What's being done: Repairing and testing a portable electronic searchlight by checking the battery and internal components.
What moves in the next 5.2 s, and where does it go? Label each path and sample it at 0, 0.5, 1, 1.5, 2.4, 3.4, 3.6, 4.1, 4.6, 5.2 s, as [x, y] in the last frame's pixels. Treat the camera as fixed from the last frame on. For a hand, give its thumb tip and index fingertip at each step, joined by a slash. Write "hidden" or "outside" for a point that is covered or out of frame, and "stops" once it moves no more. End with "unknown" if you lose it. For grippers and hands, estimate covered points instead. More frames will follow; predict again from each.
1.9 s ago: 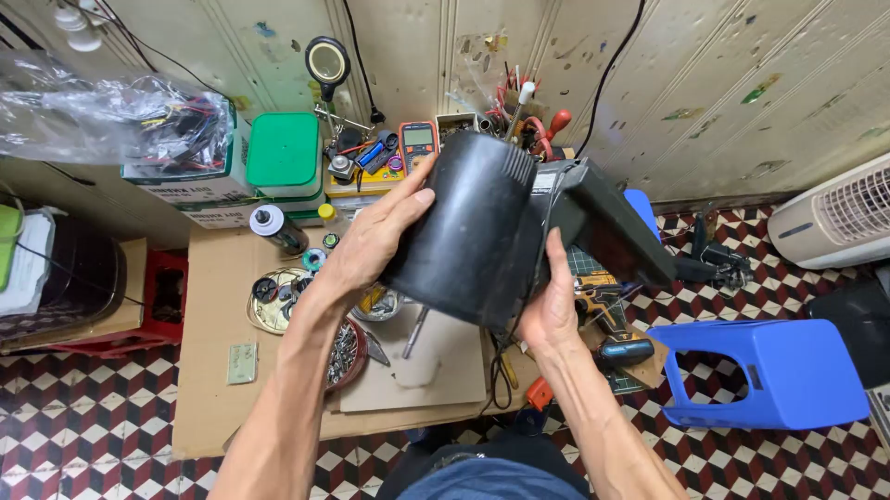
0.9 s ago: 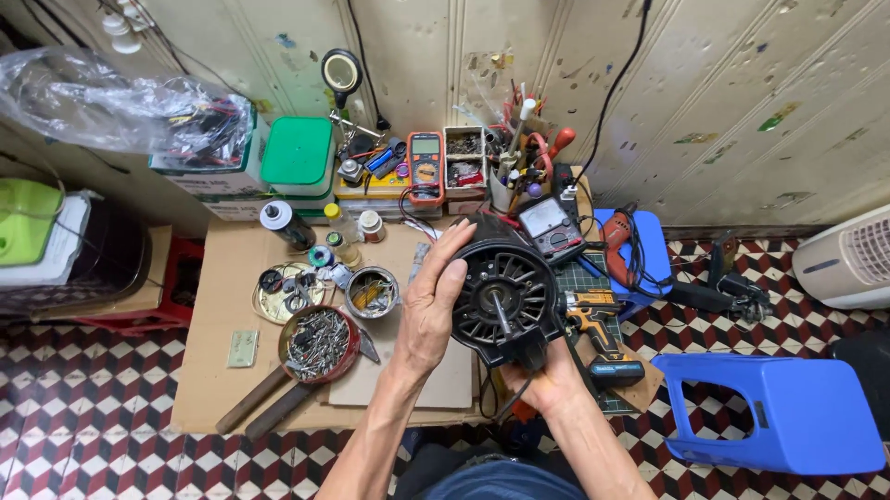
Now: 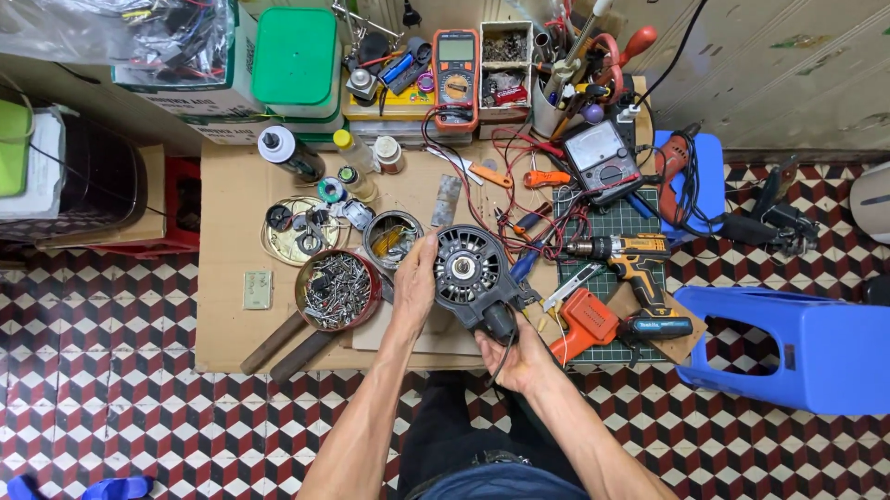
black fan motor with base and cord: [476, 278] [469, 269] [468, 270] [467, 280] [530, 325] [489, 334] [490, 330] [578, 332] [793, 397] outside
left hand: [430, 237]/[442, 230] [422, 224]/[435, 225] [427, 229]/[436, 220] [435, 257]/[432, 223] [508, 289]/[505, 261] [467, 303]/[470, 283] [468, 297]/[473, 281] [537, 261]/[554, 228] [551, 388]/[552, 325] [504, 414]/[515, 408]
right hand: [513, 306]/[483, 325] [514, 296]/[474, 345] [529, 309]/[492, 356] [509, 345]/[543, 307] [525, 368]/[540, 348] [490, 376]/[511, 364] [493, 368]/[522, 357] [568, 383]/[583, 363] [743, 445]/[797, 416] [829, 480]/[879, 454]

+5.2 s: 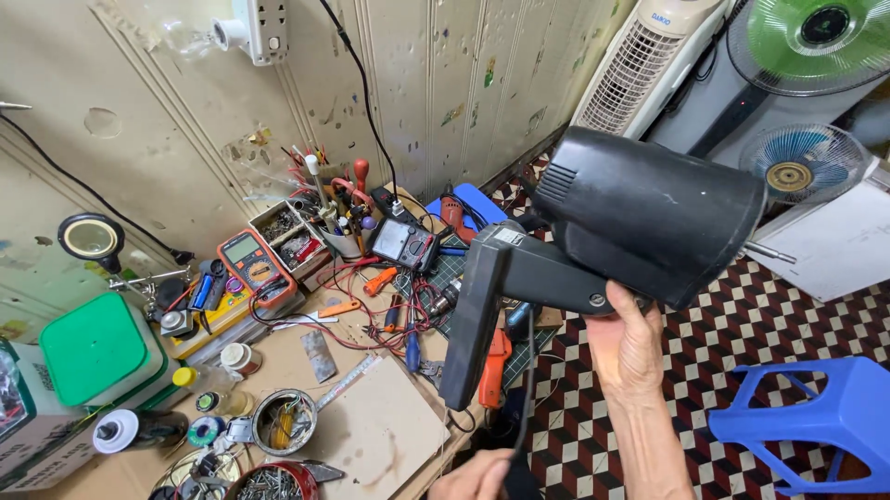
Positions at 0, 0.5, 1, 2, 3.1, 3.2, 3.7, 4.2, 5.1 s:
black fan motor with base and cord: [612, 243] [695, 291] [725, 245] [761, 213] [747, 231] [739, 239] [780, 217] [830, 231] [830, 207]
left hand: [496, 464]/[503, 451] [403, 331]/[413, 329] [458, 332]/[461, 327] [555, 434]/[564, 435] [561, 311]/[551, 333] [562, 254]/[555, 273] [767, 387]/[763, 414] [573, 270]/[571, 288] [638, 428]/[647, 409]
right hand: [608, 284]/[617, 253] [762, 326]/[722, 293] [751, 279]/[751, 260] [772, 245]/[756, 222] [812, 258]/[771, 237] [799, 270]/[762, 248] [806, 252]/[796, 226] [871, 268]/[836, 237] [850, 244]/[835, 216]

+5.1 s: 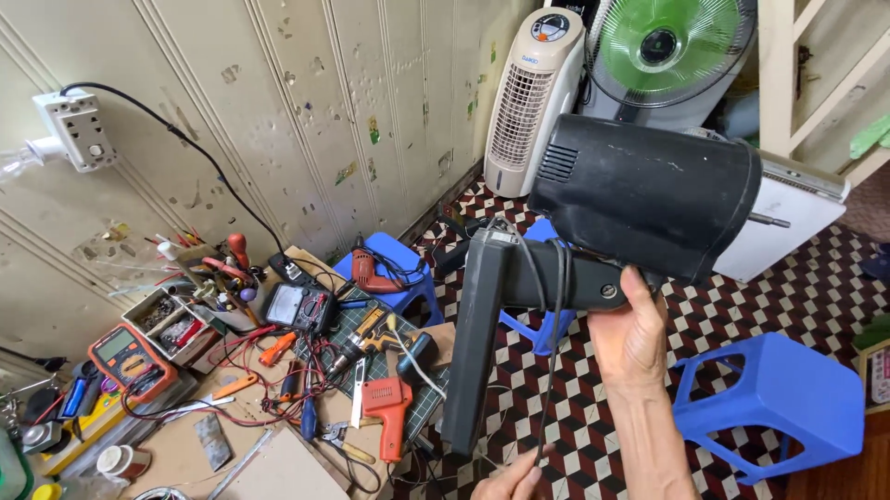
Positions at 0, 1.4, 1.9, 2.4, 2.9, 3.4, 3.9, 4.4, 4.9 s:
black fan motor with base and cord: [612, 236] [667, 242] [691, 237] [675, 203] [617, 219] [616, 214] [620, 221] [549, 196] [499, 179]
left hand: [528, 461]/[538, 439] [577, 392]/[575, 348] [589, 229]/[583, 240] [631, 288]/[619, 271] [617, 363]/[613, 350] [575, 343]/[572, 340] [445, 295]/[440, 282] [339, 289]/[323, 286] [322, 294]/[316, 295]
right hand: [626, 273]/[624, 242] [728, 275]/[695, 248] [717, 259]/[721, 233] [683, 232]/[693, 208] [635, 236]/[641, 211] [640, 218]/[624, 213] [672, 203]/[649, 208] [562, 198]/[557, 195] [521, 175]/[510, 178]

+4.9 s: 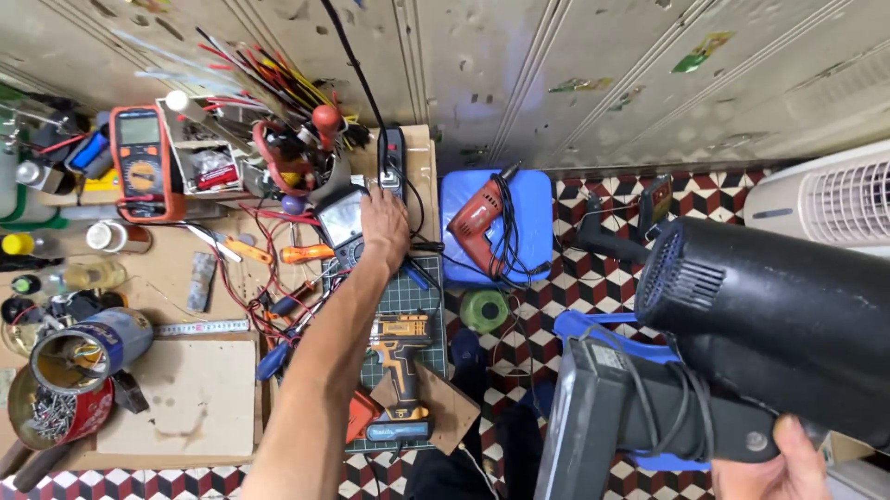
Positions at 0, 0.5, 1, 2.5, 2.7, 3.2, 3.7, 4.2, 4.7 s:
black fan motor with base and cord: [744, 361] [739, 362] [774, 376] outside outside outside outside outside outside
left hand: [397, 219]/[393, 207] [399, 230]/[392, 223] [456, 283]/[446, 266] outside outside [821, 364]/[764, 372] outside [637, 415]/[617, 426] outside
right hand: [781, 424]/[761, 375] [775, 421]/[764, 370] [798, 432]/[810, 387] outside outside outside outside outside outside

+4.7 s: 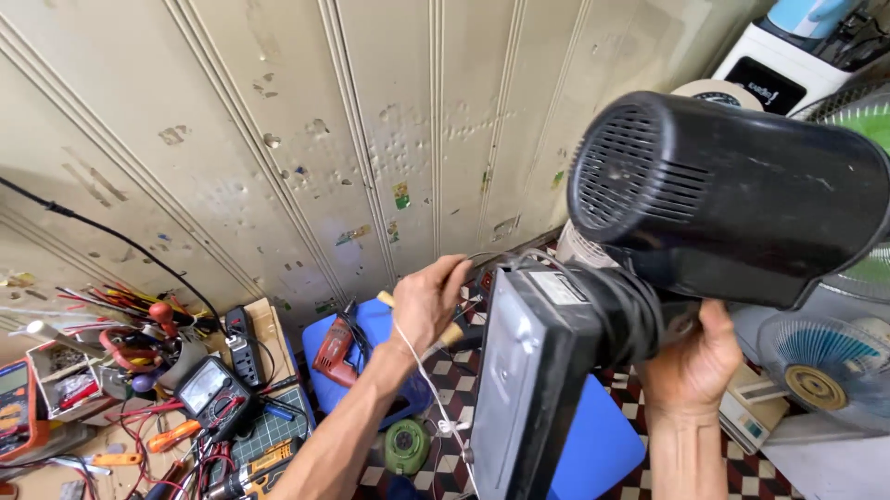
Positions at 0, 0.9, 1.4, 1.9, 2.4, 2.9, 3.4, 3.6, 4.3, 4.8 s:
black fan motor with base and cord: [674, 250] [640, 207] [617, 221] [609, 258] [616, 270] [574, 253] [582, 273] [568, 291] [604, 417] [592, 399]
left hand: [467, 267]/[465, 259] [429, 490]/[427, 458] [399, 339]/[396, 344] [500, 394]/[515, 390] [482, 314]/[484, 318] [506, 299]/[506, 280] [502, 434]/[498, 418] [452, 403]/[426, 377] [554, 438]/[522, 404] [548, 406]/[523, 376]
right hand: [703, 303]/[687, 257] [670, 256]/[654, 220] [645, 257]/[628, 223] [643, 306]/[629, 271] [659, 314]/[648, 286] [588, 297]/[595, 270] [580, 319]/[600, 281] [580, 330]/[599, 291] [621, 436]/[610, 429] [603, 418]/[593, 422]

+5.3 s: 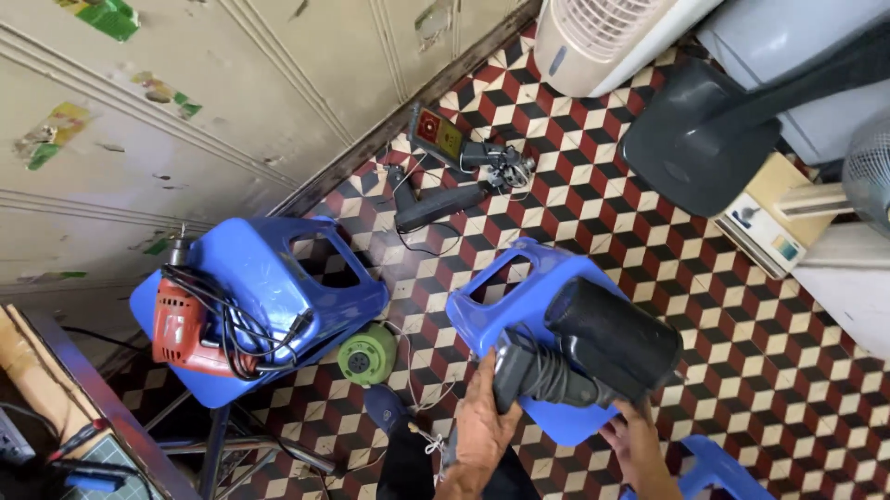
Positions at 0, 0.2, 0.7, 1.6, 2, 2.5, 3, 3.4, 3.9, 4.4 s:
black fan motor with base and cord: [595, 350] [561, 320] [508, 268] [456, 264] stops
blue plastic stool: [535, 319] [507, 302] [495, 299] [451, 297] stops
left hand: [512, 400]/[483, 344] [484, 376]/[452, 325] [420, 321]/[386, 273] outside outside outside outside outside outside outside
right hand: [617, 400]/[629, 385] [582, 371]/[600, 352] [522, 344]/[522, 331] outside/[431, 499] outside outside outside outside outside outside

